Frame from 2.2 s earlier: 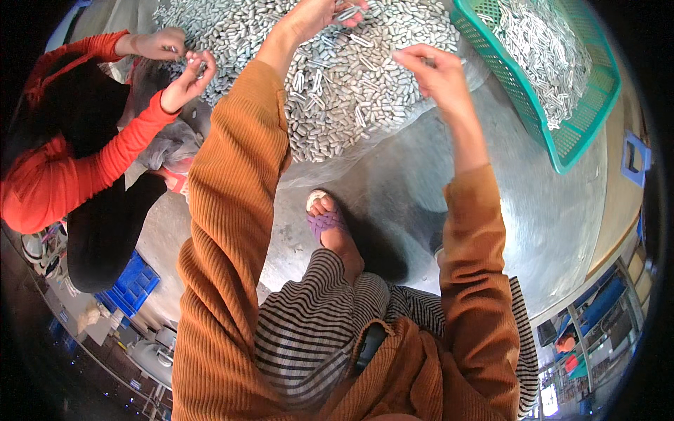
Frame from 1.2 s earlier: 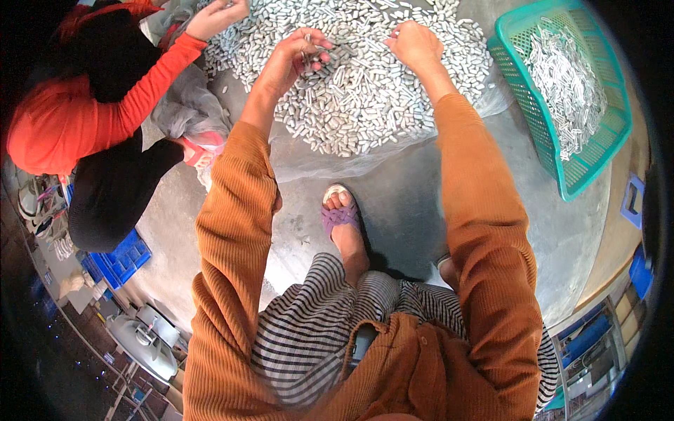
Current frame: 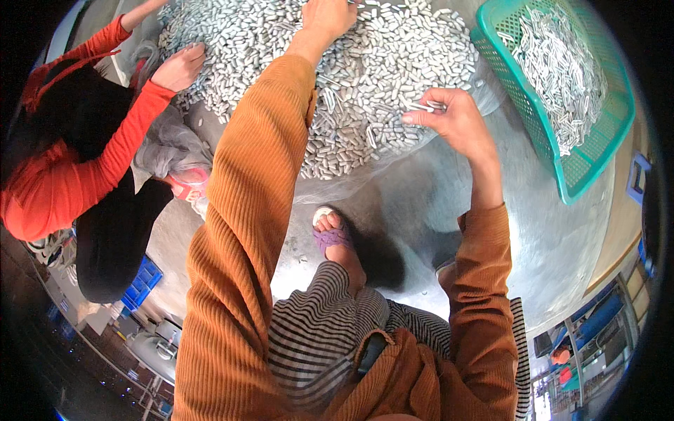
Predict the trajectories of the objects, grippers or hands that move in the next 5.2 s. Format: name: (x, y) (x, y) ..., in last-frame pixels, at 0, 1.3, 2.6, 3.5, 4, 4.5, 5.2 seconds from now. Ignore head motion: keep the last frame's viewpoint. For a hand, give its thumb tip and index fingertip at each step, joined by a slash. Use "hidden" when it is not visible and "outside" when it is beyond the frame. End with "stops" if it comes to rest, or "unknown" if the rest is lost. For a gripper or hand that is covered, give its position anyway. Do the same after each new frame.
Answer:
bunch of thin silver metal pieces: (429, 106) (333, 76) (456, 100) hidden hidden (527, 361) (407, 49)
bunch of thin silver metal pieces: hidden hidden (318, 69) (322, 74) (351, 66) (350, 60) (302, 59)
left hand: (353, 3)/outside outside (322, 76)/(320, 67) (333, 85)/(335, 75) (355, 77)/(353, 69) (353, 67)/(350, 60) (312, 61)/(312, 56)
right hand: (407, 115)/(421, 113) (333, 73)/(330, 50) (414, 102)/(426, 103) outside outside/(476, 417) (508, 346)/(520, 333) (392, 55)/(378, 51)

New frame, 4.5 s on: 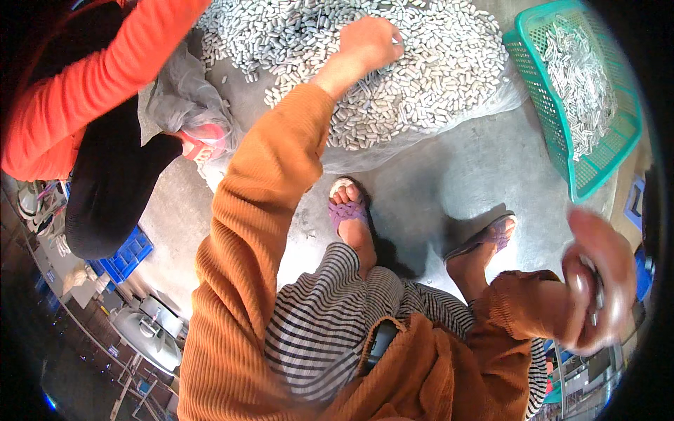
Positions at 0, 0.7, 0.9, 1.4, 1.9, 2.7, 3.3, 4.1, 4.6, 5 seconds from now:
bunch of thin silver metal pieces: (594, 289) (451, 41) (459, 30) (441, 64) (405, 56) (402, 52) (417, 55) (397, 100) (478, 84) hidden
bunch of thin silver metal pieces: (396, 40) (350, 29) (353, 28) (343, 36) (344, 35) (317, 57) (323, 62) (339, 75) hidden hidden
left hand: (399, 47)/(396, 40) (360, 33)/(360, 29) (364, 37)/(360, 32) (360, 41)/(364, 32) (355, 15)/(359, 20) (325, 37)/(339, 39) (325, 41)/(335, 47) (351, 82)/(348, 74) (401, 103)/(422, 79) (368, 90)/(381, 74)
right hand: (577, 278)/(585, 264) (436, 43)/(423, 38) (443, 28)/(436, 18) (431, 62)/(433, 62) (400, 58)/(404, 56) (404, 54)/(408, 51) (394, 56)/(404, 56) (400, 74)/(377, 77) (503, 81)/(491, 63) unknown

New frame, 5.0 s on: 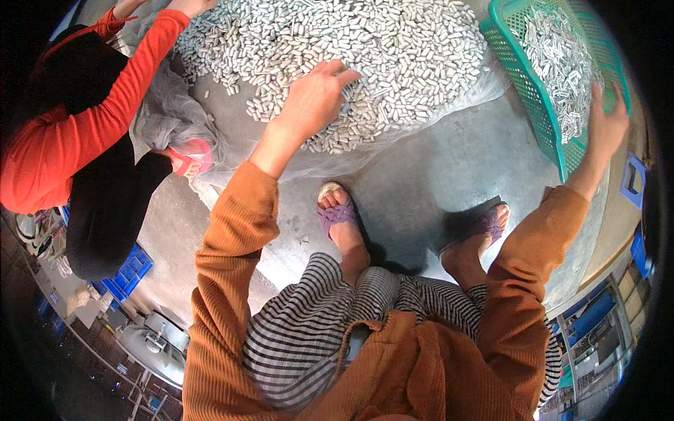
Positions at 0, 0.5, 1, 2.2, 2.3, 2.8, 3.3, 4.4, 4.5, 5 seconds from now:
bunch of thin silver metal pieces: hidden (316, 81) (306, 88) (325, 76) (306, 77) (302, 85) (317, 79) (268, 87) (268, 80) (286, 92)
bunch of thin silver metal pieces: hidden hidden hidden hidden hidden (386, 99) (411, 93) (329, 101) (324, 96) (543, 70)
left hand: (343, 94)/(354, 76) (336, 88)/(338, 74) (320, 93)/(314, 92) (330, 58)/(336, 57) (309, 61)/(318, 56) (312, 89)/(308, 85) (338, 82)/(334, 76) (285, 88)/(276, 83) (284, 81)/(277, 76) (295, 94)/(290, 80)
right hand: (594, 79)/(609, 76) (391, 93)/(392, 89) (387, 110)/(391, 100) (410, 104)/(405, 101) (405, 111)/(403, 107) (389, 100)/(392, 93) (403, 99)/(403, 99) (320, 108)/(330, 104) (320, 106)/(330, 103) (524, 53)/(530, 45)

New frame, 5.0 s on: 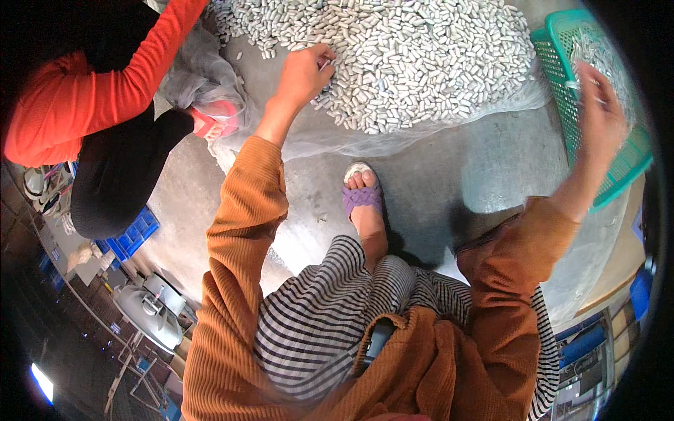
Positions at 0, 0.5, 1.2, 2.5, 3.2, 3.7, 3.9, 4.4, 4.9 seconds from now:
bunch of thin silver metal pieces: hidden hidden hidden hidden hidden hidden (336, 47) (354, 48) (349, 26)
left hand: (334, 66)/(331, 52) (318, 65)/(325, 55) (361, 31)/outside (342, 50)/(305, 11) (314, 62)/(312, 31) (337, 110)/(324, 66) (338, 57)/(331, 40) (364, 47)/(366, 39) (380, 18)/(367, 5)
right hand: (576, 72)/(581, 66) (409, 99)/(413, 83) (635, 142)/(632, 139) (332, 3)/outside (405, 21)/(402, 4) (408, 84)/(403, 47) (392, 76)/(398, 44) (458, 61)/(457, 47) (420, 1)/(429, 4)

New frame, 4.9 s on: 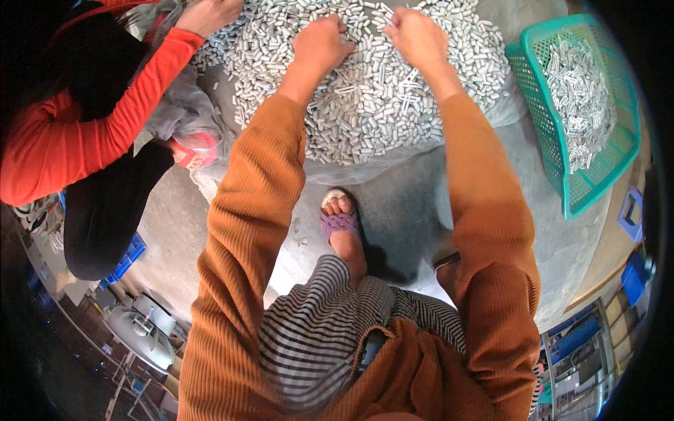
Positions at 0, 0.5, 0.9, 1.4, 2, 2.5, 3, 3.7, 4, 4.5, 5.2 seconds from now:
bunch of thin silver metal pieces: (324, 54) (319, 33) (349, 44) (388, 63) (337, 40) (379, 34) (366, 61) (320, 49) (319, 53) (326, 55) (372, 96)
bunch of thin silver metal pieces: hidden hidden hidden (479, 120) (414, 103) (461, 108) (438, 122) (418, 96) (407, 89) (413, 68) (393, 114)
left hand: (356, 43)/(343, 29) (326, 32)/(318, 23) (345, 44)/(340, 37) (409, 73)/(400, 65) (354, 46)/(350, 43) (391, 51)/(391, 44) (366, 51)/(368, 53) (328, 49)/(329, 41) (334, 41)/(334, 48) (342, 56)/(344, 52) (383, 107)/(390, 86)
right hand: (396, 24)/(405, 25) (402, 5)/(406, 6) (387, 22)/(390, 20) (489, 111)/(473, 100) (409, 108)/(422, 104) (435, 100)/(438, 101) (425, 105)/(420, 102) (389, 99)/(395, 98) (398, 70)/(394, 73) (384, 66)/(392, 63) (410, 79)/(371, 79)

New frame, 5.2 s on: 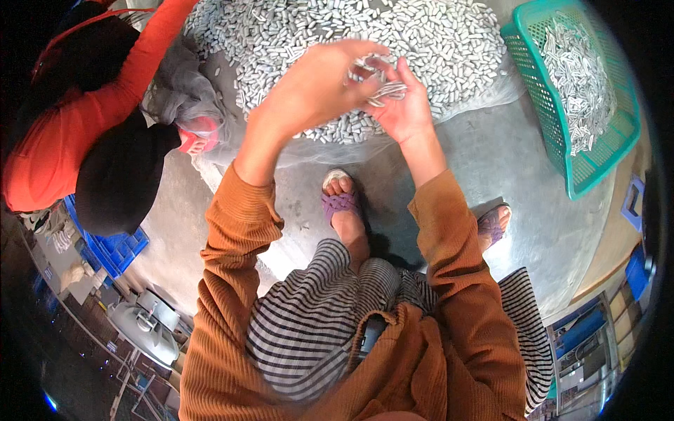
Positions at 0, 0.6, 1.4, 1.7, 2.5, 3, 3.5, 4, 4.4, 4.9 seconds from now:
bunch of thin silver metal pieces: (390, 92) (580, 79) hidden hidden hidden hidden hidden hidden hidden hidden
bunch of thin silver metal pieces: hidden hidden (292, 45) (285, 61) (248, 97) (256, 74) (255, 67) (264, 99) (228, 96) (231, 103)
bunch of thin silver metal pieces: hidden hidden hidden hidden (317, 75) (337, 77) (323, 78) (372, 82) (316, 77) (318, 94)
left hand: (377, 79)/(383, 60) (316, 58)/(307, 42) (312, 46)/(301, 45) (287, 65)/(293, 60) (248, 79)/(250, 77) (269, 69)/(269, 68) (268, 66)/(263, 63) (281, 98)/(266, 97) (236, 89)/(237, 86) (244, 96)/(236, 103)
right hand: (404, 57)/(367, 59) (564, 72)/(581, 70) (368, 58)/(371, 58) (320, 64)/(325, 55) (305, 85)/(309, 78) (314, 86)/(328, 82) (315, 85)/(327, 78) (357, 80)/(359, 85) (314, 83)/(322, 77) (306, 105)/(305, 103)

